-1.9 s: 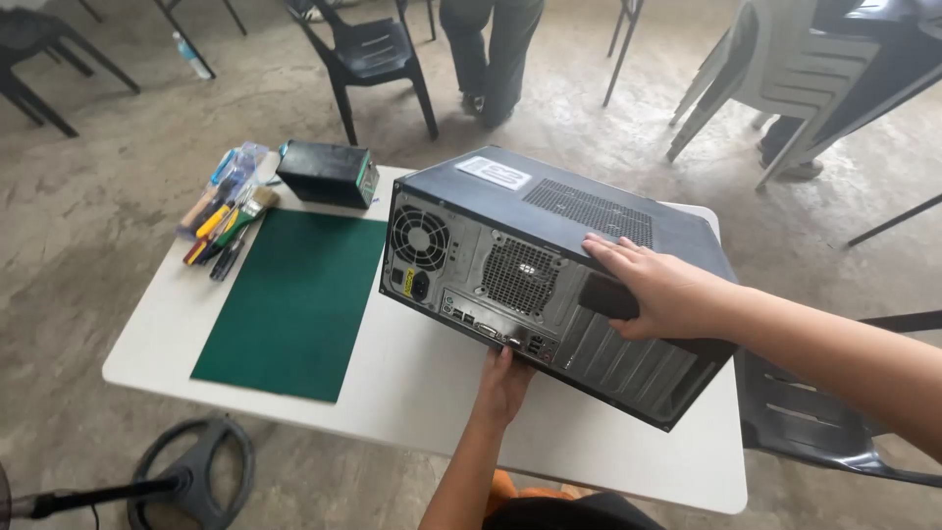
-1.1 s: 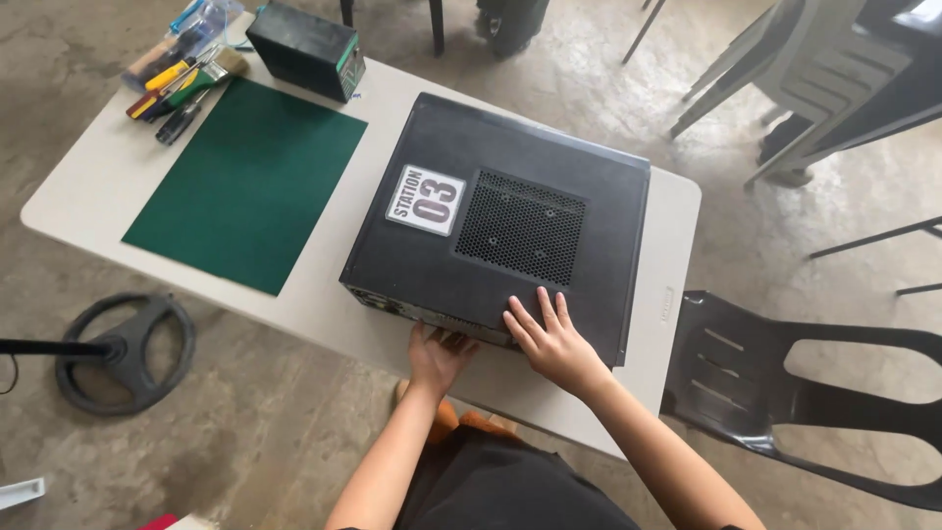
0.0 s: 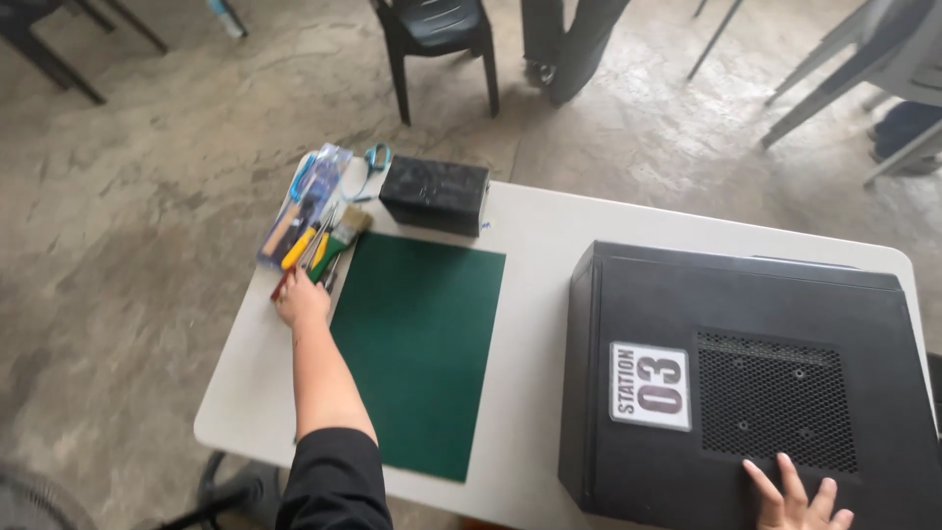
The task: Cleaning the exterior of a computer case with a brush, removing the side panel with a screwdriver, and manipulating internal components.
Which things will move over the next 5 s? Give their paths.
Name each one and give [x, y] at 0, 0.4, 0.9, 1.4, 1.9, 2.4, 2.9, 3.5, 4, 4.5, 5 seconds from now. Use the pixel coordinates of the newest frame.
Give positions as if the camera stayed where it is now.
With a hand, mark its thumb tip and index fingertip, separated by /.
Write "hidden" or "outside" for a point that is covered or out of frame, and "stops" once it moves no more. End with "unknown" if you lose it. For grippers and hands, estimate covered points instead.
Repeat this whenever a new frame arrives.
green-handled paintbrush: [336, 244] [324, 242] [655, 385] [907, 338] [607, 253] [692, 307] [849, 353] [644, 278] [613, 281] [735, 263] [817, 258]
left hand: [318, 280]/[296, 263] [311, 275]/[303, 274] [631, 481]/[631, 452] [636, 526]/[640, 491] [576, 506]/[585, 473] outside [611, 505]/[625, 486] [602, 498]/[618, 487] [611, 490]/[626, 477] [593, 478]/[610, 469] [575, 476]/[592, 469]
right hand: [779, 479]/[750, 448] outside/[739, 455] [627, 403]/[633, 397] [924, 327]/[932, 314] [629, 235]/[612, 254] [692, 314]/[676, 320] [837, 365]/[844, 351] [649, 266]/[640, 273] [604, 283]/[616, 281] [682, 246]/[700, 229] [833, 262]/[819, 260]

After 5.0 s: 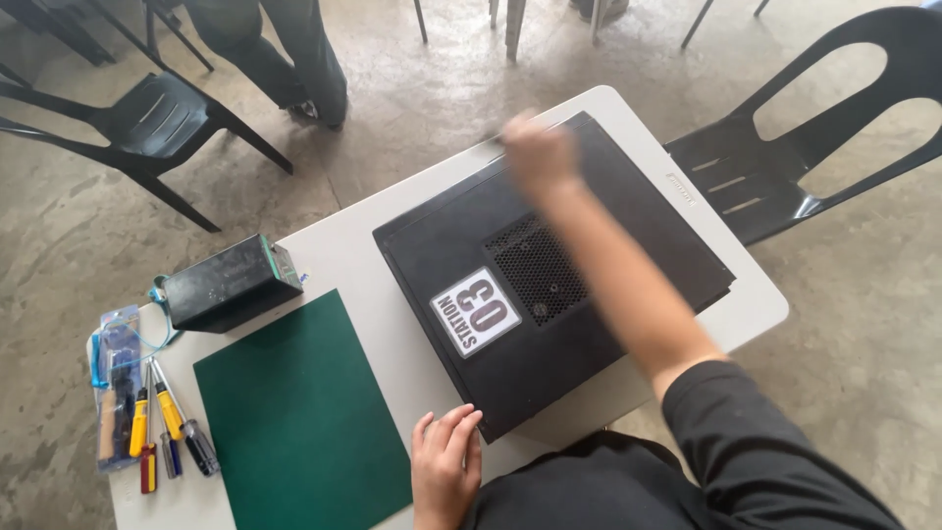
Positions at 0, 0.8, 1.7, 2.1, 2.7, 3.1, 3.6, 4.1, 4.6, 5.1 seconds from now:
green-handled paintbrush: [527, 141] [604, 143] [540, 218] [598, 198] [512, 302] [645, 269] [713, 255] [585, 333] [586, 329] [491, 332]
left hand: [472, 431]/[479, 416] [477, 432]/[488, 418] [509, 396]/[518, 391] [504, 400]/[516, 398] [497, 401]/[512, 399] [469, 410]/[474, 403] [357, 405]/[362, 397] [367, 388]/[375, 377] [417, 387]/[424, 378] [418, 396]/[400, 385]
right hand: [531, 139]/[523, 144] [586, 148]/[589, 146] [530, 218]/[523, 220] [592, 202]/[581, 197] [506, 322]/[502, 321] [638, 264]/[645, 282] [696, 276]/[698, 263] [609, 373]/[586, 365] [601, 364]/[591, 354] [496, 326]/[500, 333]

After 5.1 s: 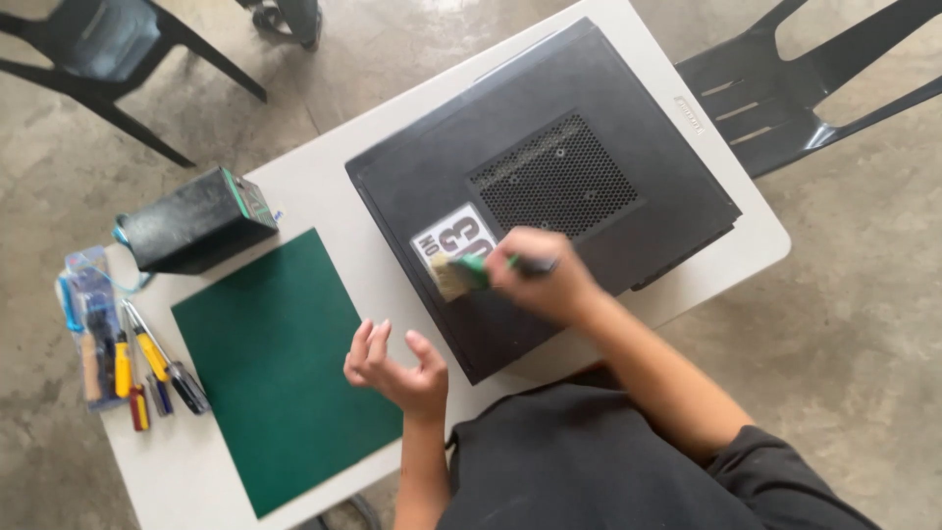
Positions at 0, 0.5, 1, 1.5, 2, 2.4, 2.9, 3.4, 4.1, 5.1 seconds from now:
green-handled paintbrush: [483, 269] [420, 265] [360, 234] [371, 169] [473, 180] [793, 39] [857, 147] [783, 216] [631, 298] [624, 161]
left hand: [407, 336]/[387, 325] [425, 347]/[416, 332] [471, 367]/[482, 357] [420, 357]/[423, 347] [523, 339]/[535, 332] [526, 324]/[535, 313] [509, 331]/[499, 320] [479, 338]/[474, 326] [453, 351]/[462, 344] [446, 355]/[450, 344]
right hand: [489, 263]/[493, 270] [447, 242]/[453, 258] [396, 211]/[406, 217] [398, 143]/[403, 164] [462, 184]/[468, 190] [747, 28]/[755, 45] [775, 169]/[780, 176] [600, 310]/[610, 317] [542, 327]/[550, 328] [618, 172]/[613, 178]

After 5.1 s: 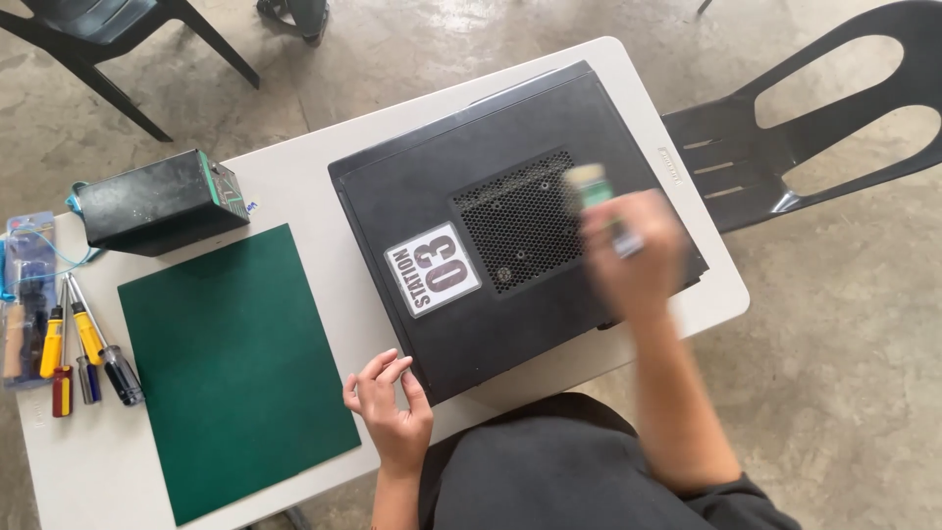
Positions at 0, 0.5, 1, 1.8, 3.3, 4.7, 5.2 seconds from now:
green-handled paintbrush: [603, 209] [630, 158] [531, 146] [97, 323] [106, 307] stops
long screwdriver with dark translucent handle: [112, 356] [112, 356] [112, 356] [112, 356] [328, 409] [547, 495] [551, 487]
left hand: [405, 374]/[410, 363] [387, 398]/[398, 389] [359, 414]/[361, 390] [125, 316]/[111, 326] [382, 442]/[381, 417] [465, 366]/[465, 365] [476, 369]/[488, 356]
right hand: [597, 214]/[592, 218] [629, 160]/[629, 171] [533, 163]/[537, 174] [405, 346]/[384, 324] [417, 458]/[393, 394] [565, 521]/[544, 474] [579, 501]/[535, 517]

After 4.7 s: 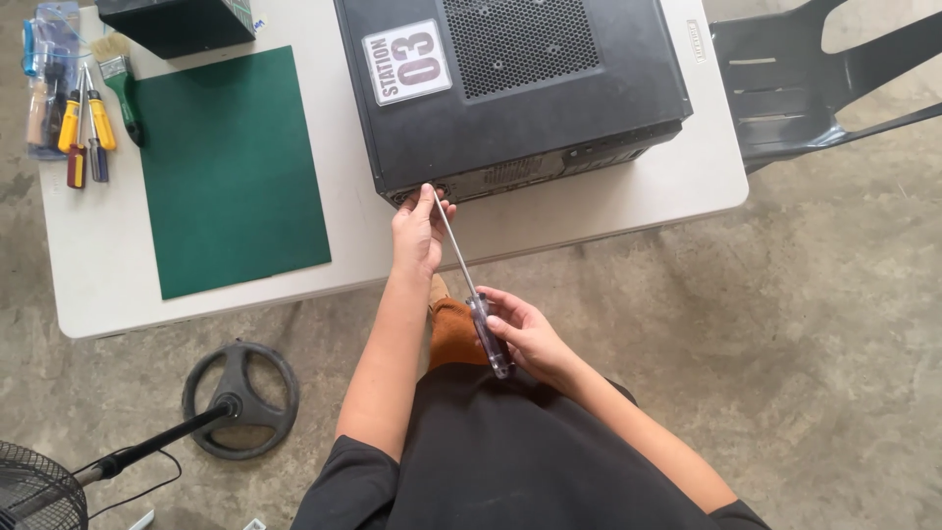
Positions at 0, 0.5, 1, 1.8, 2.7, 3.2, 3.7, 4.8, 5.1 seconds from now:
long screwdriver with dark translucent handle: [477, 303] [479, 296] [471, 299] [462, 300] [466, 303] [467, 301] [460, 305] [456, 297] [466, 295]
left hand: [426, 186]/[428, 189] [436, 190]/[449, 178] [429, 193]/[435, 189] stops
right hand: [485, 320]/[479, 289] [505, 314]/[462, 320] [471, 338]/[497, 316] [470, 348]/[496, 301] [472, 328]/[485, 308] [474, 334]/[476, 327] [491, 332]/[463, 331] [472, 346]/[484, 313] [479, 343]/[494, 313]

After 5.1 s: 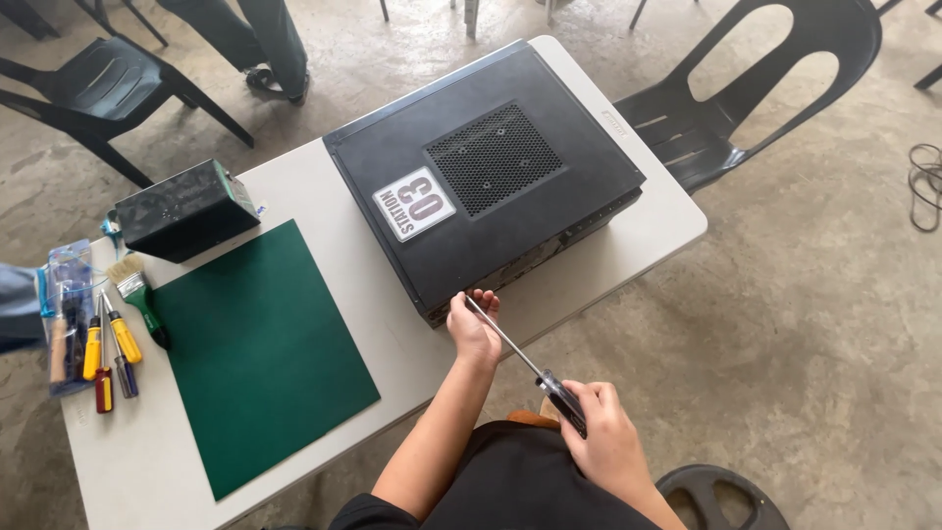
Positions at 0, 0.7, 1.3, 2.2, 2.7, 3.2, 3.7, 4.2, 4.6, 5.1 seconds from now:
long screwdriver with dark translucent handle: [542, 377] [542, 374] [537, 382] [600, 385] [614, 341] [591, 343] [588, 341] [563, 336] [463, 224] [454, 209]
left hand: [462, 294]/[470, 294] [463, 291]/[467, 295] [461, 299]/[466, 294] [455, 301]/[466, 299] [453, 296]/[452, 300] [461, 296]/[458, 296] [463, 294]/[469, 291] [420, 413]/[425, 414] [257, 368]/[251, 362] [163, 294]/[158, 294]
right hand: [563, 419]/[565, 386] [589, 413]/[556, 398] [571, 432]/[563, 389] [628, 433]/[620, 391] [629, 389]/[632, 349] [619, 387]/[612, 346] [622, 382]/[610, 343] [590, 372]/[578, 344] [482, 256]/[484, 226] [463, 237]/[470, 207]

